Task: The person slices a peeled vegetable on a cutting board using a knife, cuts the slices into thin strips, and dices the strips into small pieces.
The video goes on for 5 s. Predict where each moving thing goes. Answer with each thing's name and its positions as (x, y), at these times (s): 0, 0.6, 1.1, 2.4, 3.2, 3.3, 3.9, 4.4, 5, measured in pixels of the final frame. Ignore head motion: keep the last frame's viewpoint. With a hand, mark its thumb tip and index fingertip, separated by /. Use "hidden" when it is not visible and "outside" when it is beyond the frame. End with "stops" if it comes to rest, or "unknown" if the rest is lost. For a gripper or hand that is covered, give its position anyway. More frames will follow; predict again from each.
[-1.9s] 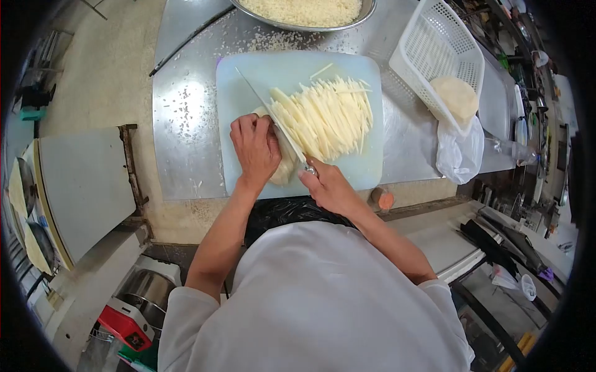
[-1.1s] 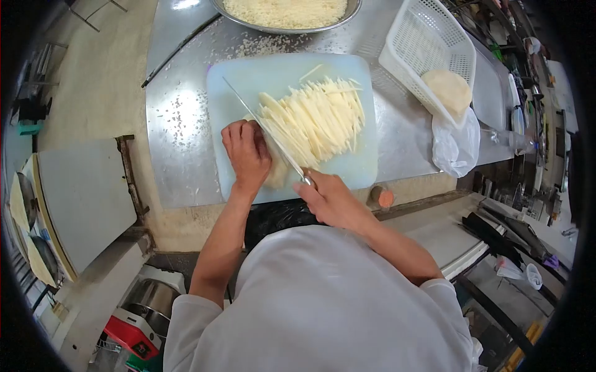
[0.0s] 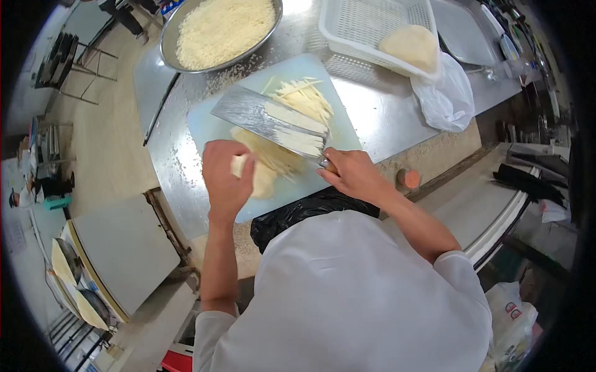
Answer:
steel cleaver with wooden handle: (274, 124) (261, 168) (315, 105) (346, 108) (297, 136) (270, 160) (253, 169) (241, 157) (236, 158)
pile of pale vegetable strips: (295, 102) (306, 118) (278, 138) (275, 134) stops
left hand: (253, 152)/(247, 149) (289, 123)/(282, 119) (232, 138)/(236, 122) (261, 88)/(256, 85) (229, 168)/(224, 160) (242, 178)/(237, 170) (243, 169)/(237, 158) stops
right hand: (322, 173)/(328, 161) (310, 197)/(315, 183) (350, 163)/(356, 157) (370, 147)/(373, 154) (341, 186)/(334, 177) (316, 204)/(311, 192) (292, 210)/(297, 196) (272, 189)/(279, 179) (267, 190)/(275, 180)

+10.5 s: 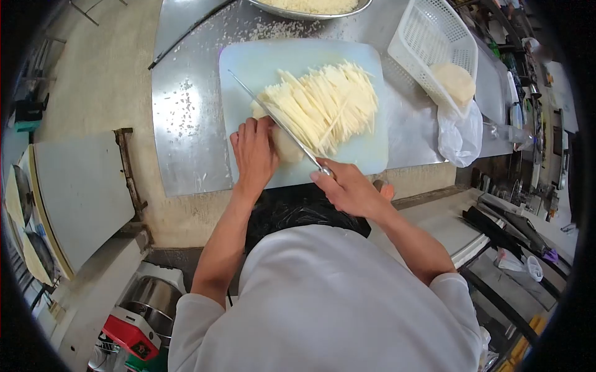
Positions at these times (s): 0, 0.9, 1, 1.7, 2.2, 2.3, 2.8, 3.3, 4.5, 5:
steel cleaver with wooden handle: (279, 125) (276, 125) (274, 125) (270, 126) (275, 129) (276, 134) (270, 133) (270, 134) (258, 134) (257, 137)
left hand: (266, 138)/(270, 122) (266, 140)/(267, 124) (265, 143)/(267, 129) (264, 137)/(263, 128) (272, 155)/(275, 141) (270, 156)/(274, 141) (269, 155)/(270, 141) (268, 157)/(269, 142) (264, 158)/(267, 150) (262, 158)/(264, 148)
right hand: (313, 174)/(313, 162) (312, 173)/(314, 173) (306, 172)/(309, 172) (303, 169)/(304, 160) (308, 173)/(309, 162) (312, 183)/(312, 170) (305, 171)/(308, 166) (301, 176)/(305, 175) (295, 178)/(298, 171) (292, 178)/(298, 174)

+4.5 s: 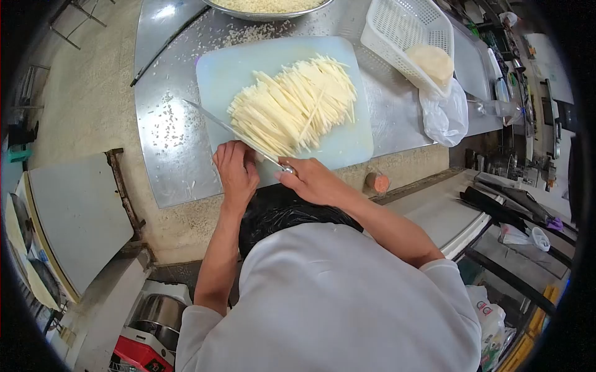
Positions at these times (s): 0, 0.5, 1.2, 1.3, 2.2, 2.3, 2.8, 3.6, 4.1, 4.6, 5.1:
steel cleaver with wooden handle: (238, 136) (237, 138) (227, 134) (228, 136) (254, 129) (270, 118) (282, 148) (364, 93) (373, 99) (373, 102) (374, 105)
pile of pale vegetable strips: (292, 106) (292, 106) (292, 106) (292, 106) (292, 106) (292, 106) (312, 93) (285, 102) (308, 88) (308, 86) (291, 92)
left hand: (248, 159)/(250, 150) (246, 159)/(246, 149) (243, 164)/(244, 148) (242, 165)/(243, 152) (232, 161)/(224, 154) (236, 156)/(231, 150) (307, 110)/(296, 106) (258, 113)/(228, 118) (314, 100)/(302, 97) (342, 92)/(331, 79) (352, 92)/(341, 62)
right hand: (278, 174)/(282, 168) (276, 174)/(282, 171) (269, 173)/(272, 162) (266, 174)/(268, 161) (314, 189)/(317, 173) (325, 173)/(328, 158) (330, 180)/(334, 169) (385, 146)/(380, 130) (390, 135)/(385, 139) (392, 137)/(390, 143) (386, 139)/(383, 146)

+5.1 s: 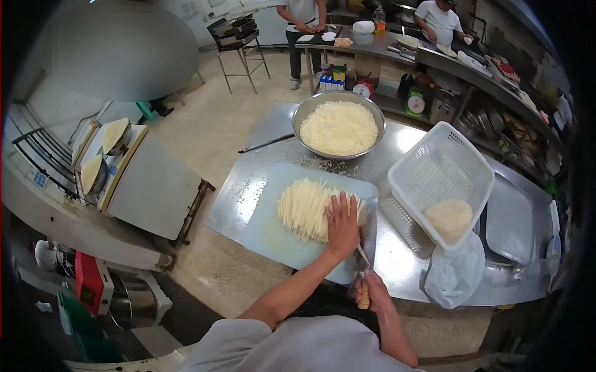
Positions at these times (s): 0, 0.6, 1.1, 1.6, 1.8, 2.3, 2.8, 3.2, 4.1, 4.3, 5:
steel cleaver with wooden handle: (366, 240) (357, 253) (357, 251) (359, 252) (335, 257) (374, 235) (321, 217) (317, 221) (317, 240) (313, 243) (315, 248)
pile of pale vegetable strips: (315, 209) (320, 209) (323, 209) (326, 206) (311, 209) (306, 205) (297, 210) stops
left hand: (356, 226)/(350, 198) (356, 225)/(317, 197) (350, 226)/(316, 198) (347, 227)/(312, 195) (320, 236)/(284, 207) (313, 232)/(274, 208) (295, 213)/(265, 204) (308, 213)/(288, 188) (298, 237)/(300, 198) (300, 235)/(302, 201) (289, 232)/(302, 201)
right hand: (364, 270)/(362, 276) (366, 272)/(365, 282) (366, 263)/(366, 271) (368, 277)/(367, 278) (346, 286)/(347, 286) (373, 281)/(376, 275) (299, 258)/(317, 246) (281, 255)/(311, 246) (254, 244)/(258, 248) (254, 245)/(259, 247) (262, 255)/(268, 255)

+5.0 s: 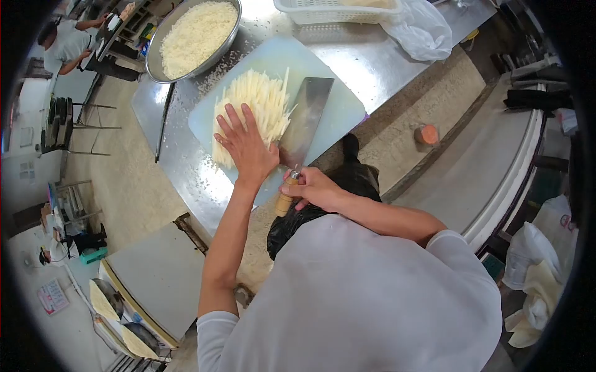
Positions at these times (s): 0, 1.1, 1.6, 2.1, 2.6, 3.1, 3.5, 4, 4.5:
steel cleaver with wooden handle: (305, 124) (331, 80) (329, 72) (318, 62) (318, 60) (321, 62) (319, 59) (287, 73) (303, 71)
pile of pale vegetable strips: (251, 114) (244, 121) (253, 106) (250, 115) (248, 109) (258, 124) (263, 119) (253, 115) (258, 109)
left hand: (269, 144)/(243, 105) (287, 92)/(281, 87) (309, 118)/(272, 93) (280, 112)/(244, 96) (284, 128)/(244, 102) (236, 91)/(236, 84) (234, 85)/(232, 79) (254, 99)/(250, 99) (249, 104)/(244, 97)
right hand: (281, 188)/(284, 182) (358, 130)/(354, 130) (371, 116)/(365, 112) (352, 109)/(351, 104) (349, 109)/(356, 105) (351, 111)/(357, 108) (355, 102)/(353, 103) (339, 115)/(334, 116) (339, 104)/(349, 103)

